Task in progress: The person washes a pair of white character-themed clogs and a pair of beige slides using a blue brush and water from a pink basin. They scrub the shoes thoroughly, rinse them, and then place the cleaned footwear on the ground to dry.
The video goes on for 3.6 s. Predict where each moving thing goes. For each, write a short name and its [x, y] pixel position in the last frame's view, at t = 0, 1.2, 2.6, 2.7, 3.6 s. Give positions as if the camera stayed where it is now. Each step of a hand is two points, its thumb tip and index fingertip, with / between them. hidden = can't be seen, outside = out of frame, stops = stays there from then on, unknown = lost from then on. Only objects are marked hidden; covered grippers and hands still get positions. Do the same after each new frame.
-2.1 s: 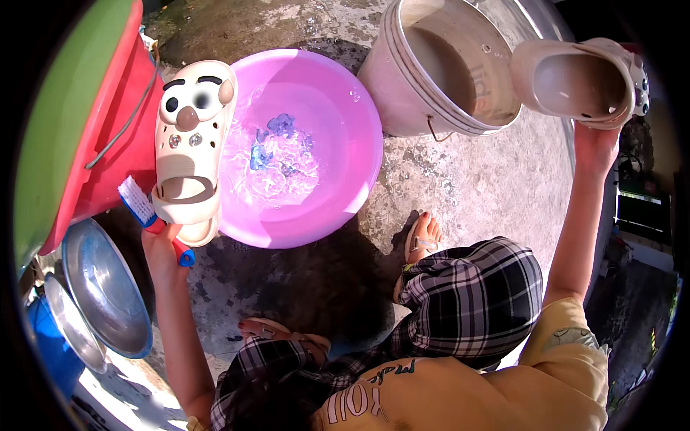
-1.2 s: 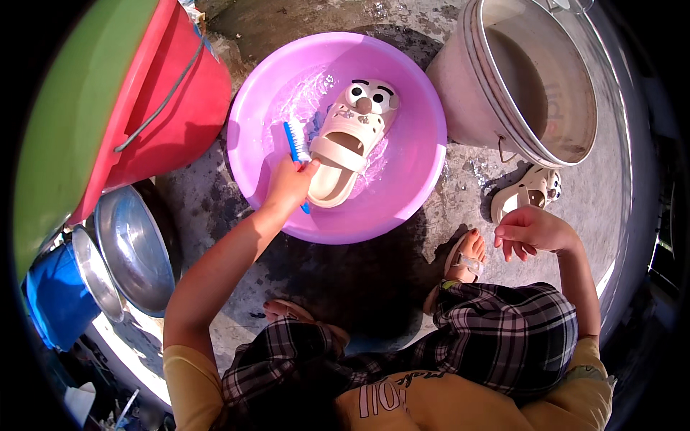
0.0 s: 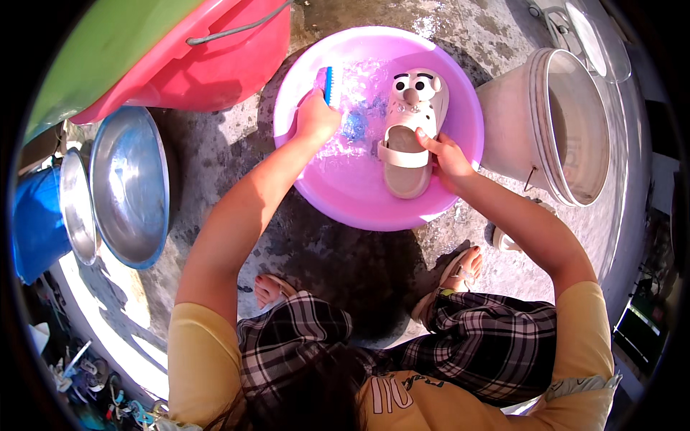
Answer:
white character-face clog: [412, 131] [416, 134] [409, 142] [431, 150] [440, 161]
blue and red scrub brush: [325, 95] [352, 119] [336, 92] [336, 88] [405, 113]
left hand: [329, 106]/[324, 103] [348, 126]/[338, 98] [336, 101]/[330, 78] [336, 106]/[330, 77] [387, 124]/[397, 105]
right hand: [418, 130]/[418, 133] [411, 132]/[413, 132] [438, 168]/[437, 141] [466, 162]/[451, 153] [475, 172]/[464, 169]

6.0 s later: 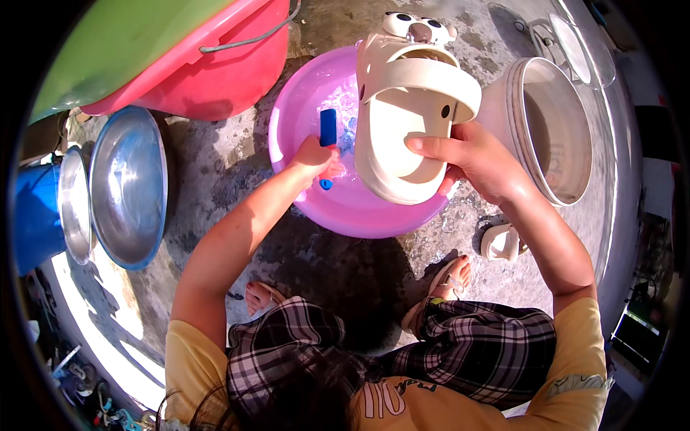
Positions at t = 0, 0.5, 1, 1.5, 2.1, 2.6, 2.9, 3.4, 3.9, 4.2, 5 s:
white character-face clog: [412, 108] [450, 52] [479, 45] [395, 114] [392, 142] [389, 126] [409, 132] [402, 147] [406, 147] [403, 147] [370, 149]
blue and red scrub brush: [328, 142] [331, 144] [336, 143] [363, 99] [353, 119] [401, 138] [320, 107] [342, 88] [370, 96] [334, 113] [330, 135]
left hand: [339, 152]/[335, 149] [342, 153]/[338, 150] [346, 155]/[340, 147] [393, 137]/[373, 91] [372, 130]/[365, 128] [377, 157]/[398, 121] [321, 125]/[313, 95] [329, 113]/[337, 78] [354, 117]/[364, 91] [340, 132]/[320, 114] [357, 132]/[353, 147]
right hand: [415, 140]/[411, 147] [439, 88]/[444, 79] [439, 77]/[449, 55] [396, 166]/[410, 157] [399, 140]/[401, 141] [398, 151]/[399, 127] [410, 155]/[433, 114] [421, 163]/[409, 143] [422, 161]/[418, 154] [413, 161]/[414, 153] [380, 131]/[379, 142]

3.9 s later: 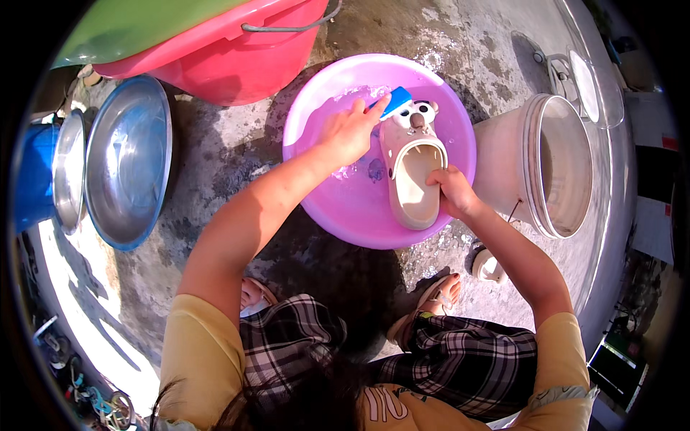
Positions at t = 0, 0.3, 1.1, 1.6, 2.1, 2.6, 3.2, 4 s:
white character-face clog: [414, 162] [409, 160] [378, 159] [382, 154] [432, 97] [440, 84] [406, 104] [649, 285]
blue and red scrub brush: [387, 107] [347, 117] [341, 139] [347, 139] [365, 86] [356, 66] [344, 81] [314, 97]
left hand: [368, 125]/[381, 101] [350, 138]/[332, 117] [369, 141]/[362, 154] [374, 141]/[364, 155] [405, 113]/[390, 90] [405, 108]/[389, 66] [382, 121]/[382, 81] [334, 109]/[342, 97]
right hand: [428, 178]/[425, 170] [418, 176]/[419, 168] [393, 143]/[388, 153] [396, 147]/[383, 163] [433, 132]/[415, 118] [432, 138]/[424, 102] [408, 161]/[432, 94] [651, 297]/[654, 290]

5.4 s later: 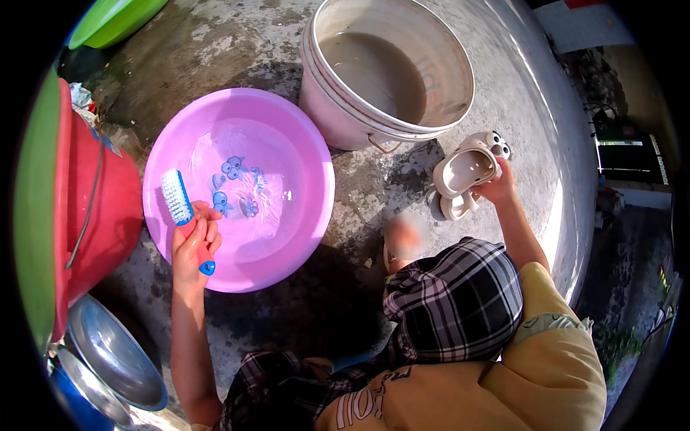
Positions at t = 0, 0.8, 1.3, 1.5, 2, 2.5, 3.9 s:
white character-face clog: [459, 201] [459, 201] [466, 185] [466, 186] [465, 184] [459, 193] [459, 193]
white character-face clog: [472, 165] [429, 171] stops
blue and red scrub brush: [187, 219] [191, 223] [191, 225] [189, 226] [195, 222] [240, 199] [176, 182]
beige slide sandal: hidden hidden hidden hidden hidden [39, 277] outside
left hand: [201, 219]/[205, 205] [205, 223]/[209, 209] [204, 226]/[208, 211] [203, 225]/[207, 212] [210, 222]/[212, 210] [227, 213]/[227, 203] [176, 201]/[178, 193]
right hand: [495, 158]/[478, 156] [445, 177]/[449, 161] [473, 214]/[481, 195] [477, 203]/[485, 187] [481, 191]/[481, 174] [463, 161]/[472, 165] unknown

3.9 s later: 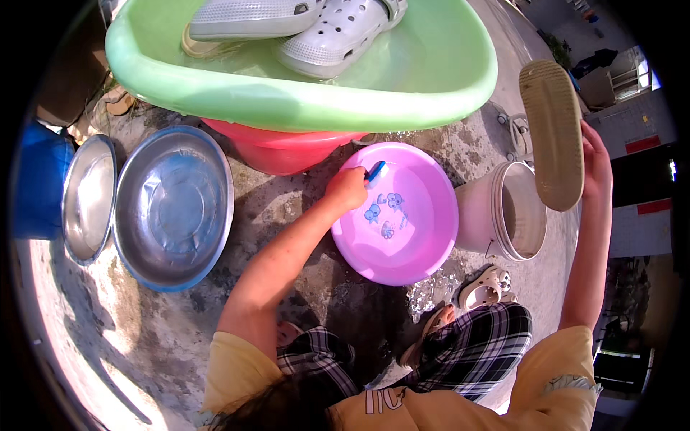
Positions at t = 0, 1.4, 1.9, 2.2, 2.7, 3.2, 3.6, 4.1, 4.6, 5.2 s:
blue and red scrub brush: [371, 176] [373, 185] [360, 179] [401, 208] [405, 208] [412, 211] [378, 184] [410, 185] [361, 186] [380, 194]
beige slide sandal: [552, 134] [396, 228] [394, 223] [389, 231] [392, 226] [397, 223] [392, 222] [394, 220] [392, 224] [385, 229]
left hand: [361, 185]/[362, 182] [378, 197]/[375, 173] [360, 197]/[361, 169] [390, 216]/[402, 197] [395, 218]/[407, 198] [396, 214]/[409, 194] [372, 195]/[381, 178] [402, 193]/[414, 177] [360, 202]/[361, 181] [369, 198]/[385, 190]
right hand: [581, 125]/[568, 124] [410, 227]/[417, 231] [413, 226]/[418, 222] [405, 225]/[400, 227] [411, 219]/[406, 221] [415, 217]/[404, 226] [416, 215]/[410, 219] [414, 222]/[423, 214] [409, 223]/[411, 217] [403, 225]/[403, 221]

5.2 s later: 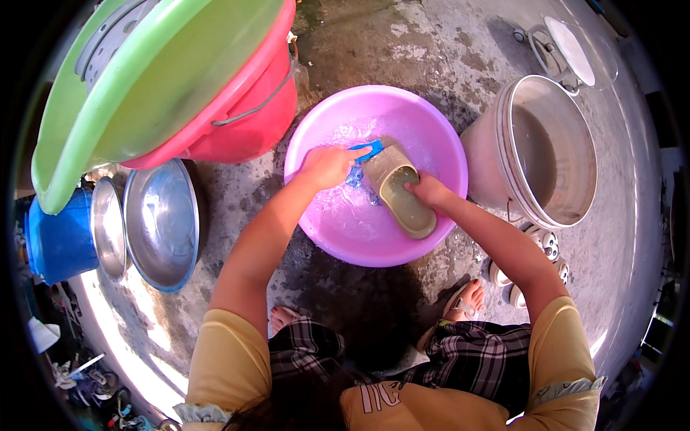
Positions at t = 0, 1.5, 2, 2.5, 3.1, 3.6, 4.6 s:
blue and red scrub brush: [361, 153] [373, 184] [378, 188] [382, 148] [397, 147] [371, 204] [373, 145]
beige slide sandal: [398, 187] [385, 177] [383, 166] [380, 163] [372, 171] [384, 170] [424, 150]
left hand: [347, 160]/[367, 146] [367, 200]/[365, 168] [362, 217]/[373, 190] [374, 193]/[373, 166] [388, 183]/[388, 179] [349, 223]/[364, 199] [348, 163]/[349, 148]
right hand: [403, 183]/[407, 178] [395, 192]/[395, 185] [401, 148]/[404, 148] [385, 152]/[412, 138] [390, 155]/[404, 151] [394, 154]/[414, 143] [421, 169]/[431, 145]

